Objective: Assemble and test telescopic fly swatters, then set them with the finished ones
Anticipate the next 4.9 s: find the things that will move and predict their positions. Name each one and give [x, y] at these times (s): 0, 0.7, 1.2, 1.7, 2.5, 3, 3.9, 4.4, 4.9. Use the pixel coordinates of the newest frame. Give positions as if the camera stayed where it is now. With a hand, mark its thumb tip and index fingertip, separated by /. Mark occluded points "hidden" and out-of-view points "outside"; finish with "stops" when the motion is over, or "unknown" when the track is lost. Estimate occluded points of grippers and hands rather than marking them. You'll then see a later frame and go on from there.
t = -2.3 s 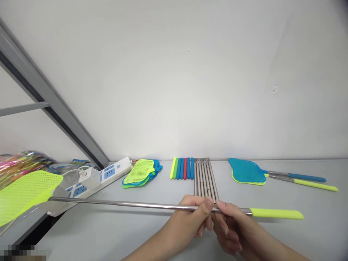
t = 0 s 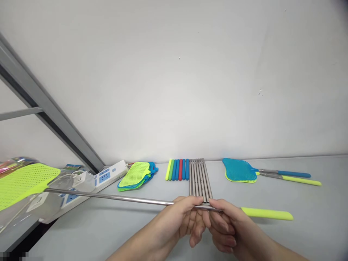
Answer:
telescopic fly swatter with neon yellow head and grip: [144, 201] [146, 205] [147, 196] [144, 194] [144, 188] [143, 186] [142, 183] [154, 178] [152, 183]
left hand: [201, 195]/[211, 227] [199, 201]/[193, 221] [196, 193]/[188, 208] [191, 188]/[183, 202] [186, 182]/[179, 194] [183, 181]/[175, 192] [178, 180]/[168, 190] [172, 170]/[168, 183] [180, 174]/[169, 192]
right hand: [211, 198]/[228, 228] [210, 200]/[230, 222] [212, 194]/[230, 212] [213, 189]/[231, 205] [217, 183]/[234, 197] [219, 181]/[236, 194] [221, 180]/[239, 194] [227, 176]/[242, 196] [222, 178]/[229, 200]

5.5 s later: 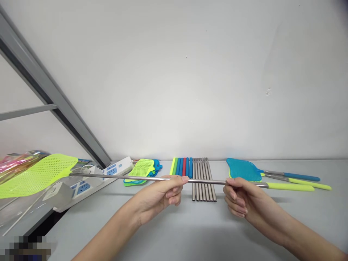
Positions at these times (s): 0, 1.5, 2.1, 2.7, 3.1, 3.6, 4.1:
telescopic fly swatter with neon yellow head and grip: [155, 179] [148, 182] [143, 182] [145, 195] [131, 196] stops
left hand: [188, 178]/[172, 191] [181, 186]/[176, 195] [187, 181]/[180, 199] [208, 194]/[200, 217] [208, 193]/[202, 215] [205, 194]/[199, 214] [203, 193]/[196, 212]
right hand: [228, 179]/[237, 199] [227, 183]/[236, 205] [226, 184]/[233, 206] [216, 194]/[220, 223] [219, 191]/[226, 223] [224, 186]/[233, 219] [225, 186]/[233, 221]

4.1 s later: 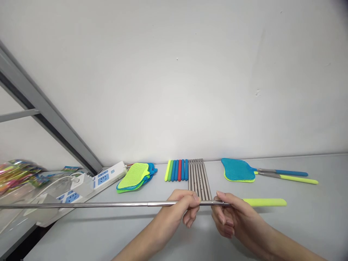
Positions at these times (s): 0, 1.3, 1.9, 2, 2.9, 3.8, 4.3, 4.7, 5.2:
telescopic fly swatter with neon yellow head and grip: [119, 204] [124, 204] [124, 200] [124, 199] [113, 198] [110, 204] [113, 201] [115, 190] [117, 189]
left hand: [197, 197]/[191, 218] [208, 201]/[200, 229] [199, 198]/[186, 219] [197, 197]/[184, 217] [190, 187]/[178, 222] [204, 197]/[202, 234] [201, 195]/[192, 218] [184, 185]/[176, 205] [178, 185]/[168, 203]
right hand: [220, 188]/[228, 224] [212, 198]/[228, 226] [215, 197]/[235, 222] [215, 196]/[236, 219] [219, 191]/[236, 215] [212, 199]/[229, 224] [218, 197]/[235, 215] [223, 188]/[239, 204] [220, 187]/[235, 201]

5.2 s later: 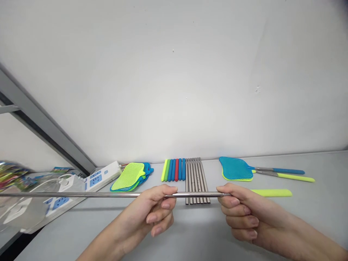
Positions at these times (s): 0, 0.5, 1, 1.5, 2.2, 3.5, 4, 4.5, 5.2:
telescopic fly swatter with neon yellow head and grip: [106, 194] [110, 195] [110, 195] [131, 196] [114, 199] [122, 193] [144, 198] [158, 197] [187, 205]
left hand: [175, 188]/[164, 208] [176, 187]/[165, 208] [176, 187]/[165, 206] [177, 188]/[165, 208] [182, 189]/[171, 213] [171, 186]/[155, 209] [178, 188]/[169, 214] [192, 182]/[199, 212] [198, 193]/[217, 201]
right hand: [220, 189]/[236, 204] [221, 187]/[237, 202] [218, 188]/[234, 202] [217, 194]/[239, 214] [222, 187]/[239, 208] [234, 186]/[245, 198] [232, 179]/[231, 191] [221, 193]/[214, 195] [226, 191]/[218, 201]

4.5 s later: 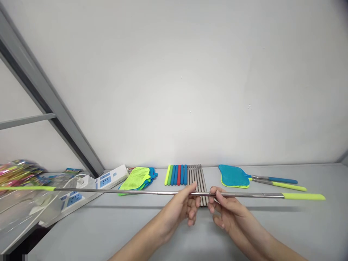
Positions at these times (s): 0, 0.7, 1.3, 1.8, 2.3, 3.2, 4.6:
telescopic fly swatter with neon yellow head and grip: [166, 193] [190, 201] [222, 204] [228, 199] [240, 216] [241, 227] [242, 213]
left hand: [194, 182]/[200, 206] [199, 190]/[215, 198] [198, 192]/[211, 206] [182, 193]/[185, 200] [192, 211]/[204, 237] [197, 219]/[199, 256] [171, 193]/[180, 205]
right hand: [218, 191]/[212, 193] [223, 191]/[215, 199] [212, 197]/[204, 199] [214, 193]/[205, 197] [208, 205]/[205, 233] [209, 214]/[199, 252] [213, 200]/[221, 231]

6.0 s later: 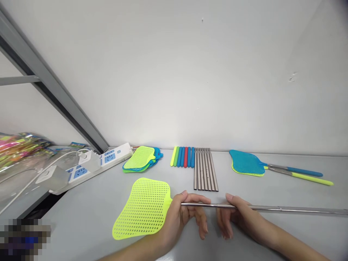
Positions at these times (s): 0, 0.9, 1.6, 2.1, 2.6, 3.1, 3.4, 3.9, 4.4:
telescopic fly swatter with neon yellow head and grip: [269, 208] [271, 216] [273, 225] [273, 226] [264, 215] [259, 215] [263, 217] [265, 218] [264, 223]
left hand: [186, 190]/[210, 204] [194, 197]/[217, 212] [196, 200]/[219, 210] [198, 199]/[220, 215] [188, 192]/[204, 208] [167, 187]/[189, 200] [178, 189]/[196, 202] [185, 194]/[209, 204] [194, 196]/[216, 199]
right hand: [228, 191]/[230, 237] [225, 199]/[225, 253] [225, 201]/[217, 260] [222, 202]/[214, 257] [222, 200]/[234, 228] [222, 196]/[229, 226] [223, 198]/[226, 229] [228, 196]/[222, 237] [224, 198]/[215, 242]

